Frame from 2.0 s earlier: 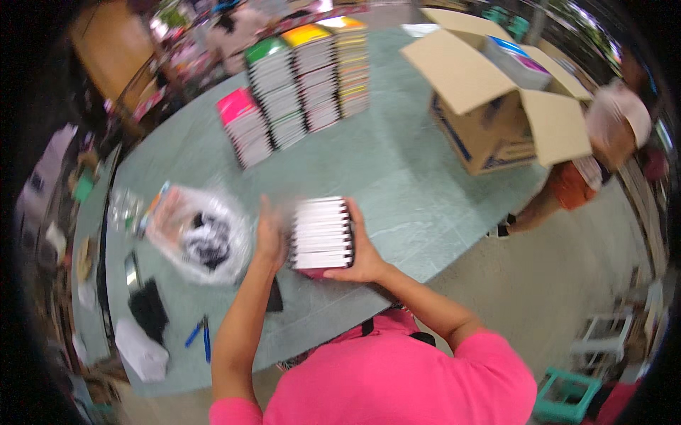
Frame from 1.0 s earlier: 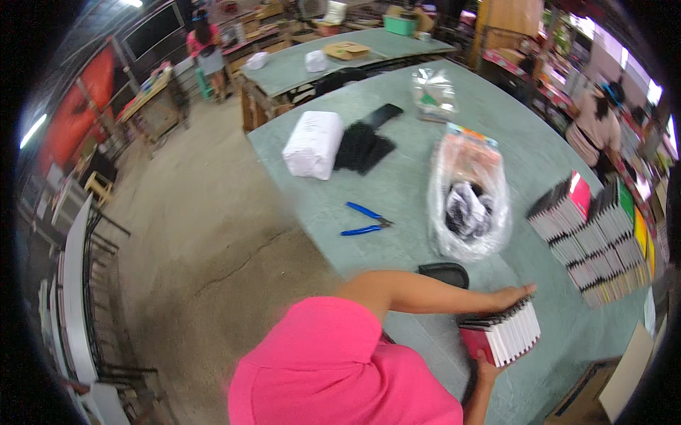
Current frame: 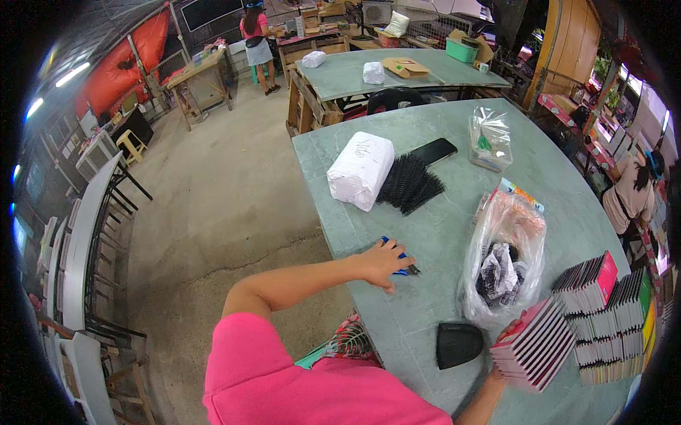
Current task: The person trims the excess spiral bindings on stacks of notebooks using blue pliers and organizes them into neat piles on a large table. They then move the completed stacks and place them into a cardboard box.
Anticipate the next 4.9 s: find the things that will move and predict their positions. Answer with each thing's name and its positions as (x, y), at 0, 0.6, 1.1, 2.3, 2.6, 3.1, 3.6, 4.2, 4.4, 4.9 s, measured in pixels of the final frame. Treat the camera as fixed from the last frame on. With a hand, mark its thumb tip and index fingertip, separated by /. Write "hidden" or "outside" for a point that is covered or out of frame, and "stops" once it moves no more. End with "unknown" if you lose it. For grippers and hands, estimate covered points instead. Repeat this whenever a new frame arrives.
stack of pink spiral notebooks: (533, 344) (528, 354) (527, 353) (505, 346) (501, 346) (502, 341) (502, 340) (515, 343) (523, 342) (530, 338)
blue-handled pliers: (400, 262) (403, 252) (434, 252) (518, 279) (512, 281) (514, 281) (516, 283) (501, 256) (486, 258) (423, 281)
left hand: (389, 288)/(413, 261) (397, 266)/(404, 238) (423, 261)/(428, 244) (497, 275)/(522, 271) (490, 270)/(506, 268) (493, 270)/(517, 268) (498, 270)/(517, 270) (486, 251)/(492, 241) (475, 265)/(486, 251) (416, 290)/(426, 271)

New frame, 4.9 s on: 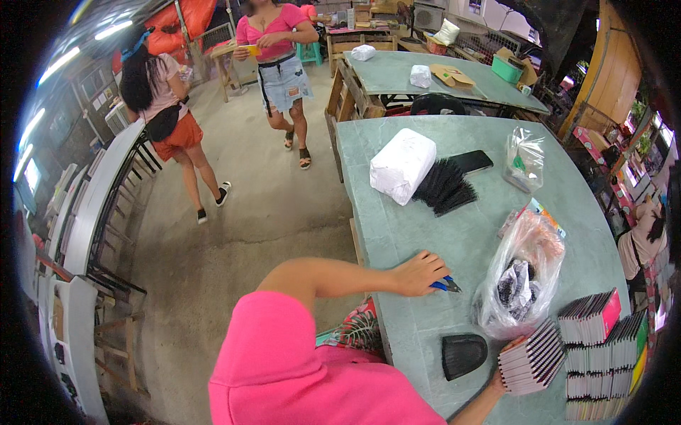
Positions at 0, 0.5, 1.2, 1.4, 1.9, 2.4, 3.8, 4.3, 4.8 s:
stack of pink spiral notebooks: (531, 359) hidden hidden hidden hidden (502, 356) stops
blue-handled pliers: (444, 284) (444, 289) (520, 304) (518, 298) (511, 304) (519, 301) (509, 260) (527, 305) (515, 310)
left hand: (434, 292)/(448, 275) (437, 296)/(446, 280) (507, 297)/(530, 294) (505, 293)/(529, 291) (500, 295)/(517, 293) (508, 293)/(526, 290) (498, 261)/(512, 258) (516, 298)/(534, 295) (505, 300)/(519, 298)

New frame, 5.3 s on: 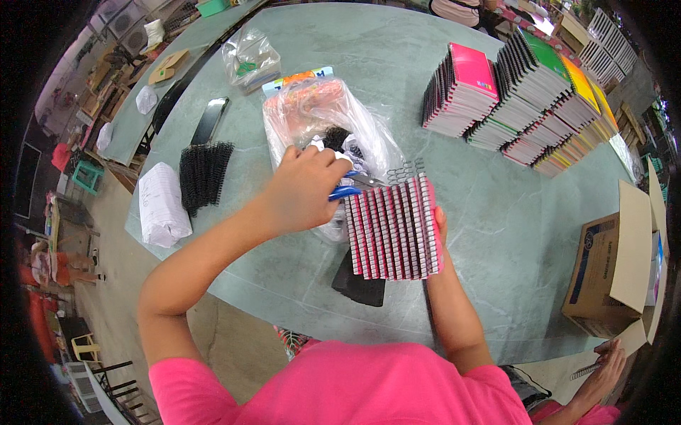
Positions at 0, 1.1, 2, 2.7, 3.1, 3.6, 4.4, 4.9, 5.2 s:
stack of pink spiral notebooks: (393, 229) (393, 230) (392, 234) (393, 230) (389, 230) (406, 214) (407, 222) (394, 234) (398, 230)
blue-handled pliers: (350, 186) (371, 185) (363, 188) (387, 178) (220, 220) (207, 267) (220, 231) (242, 199) (173, 98)
left hand: (330, 194)/(343, 170) (344, 195)/(363, 171) (344, 199)/(356, 176) (362, 189)/(379, 165) (235, 209)/(217, 195) (314, 225)/(304, 183) (258, 238)/(252, 206) (232, 215)/(235, 197) (232, 99)/(219, 85)
right hand: (440, 207)/(401, 193) (439, 208)/(401, 195) (435, 210)/(397, 198) (435, 209)/(395, 197) (435, 207)/(402, 196) (447, 200)/(415, 180) (449, 205)/(419, 186) (440, 214)/(407, 197) (444, 214)/(409, 196)

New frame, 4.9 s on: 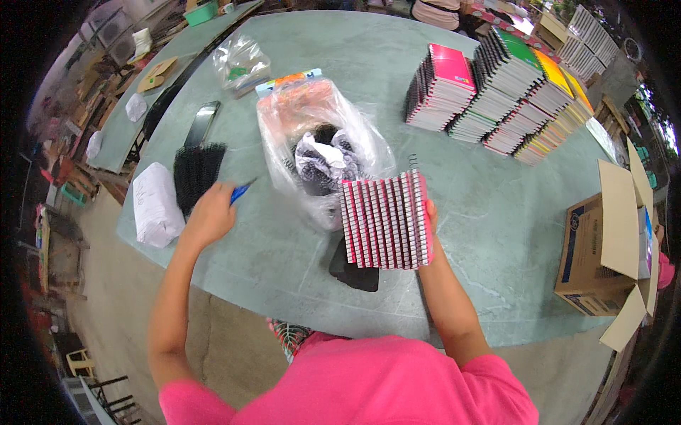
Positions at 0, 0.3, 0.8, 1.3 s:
blue-handled pliers: (239, 191) (194, 75) (384, 164) (381, 168)
left hand: (229, 207)/(232, 190) (244, 84)/(230, 73) (358, 173)/(381, 148) (354, 177)/(375, 156)

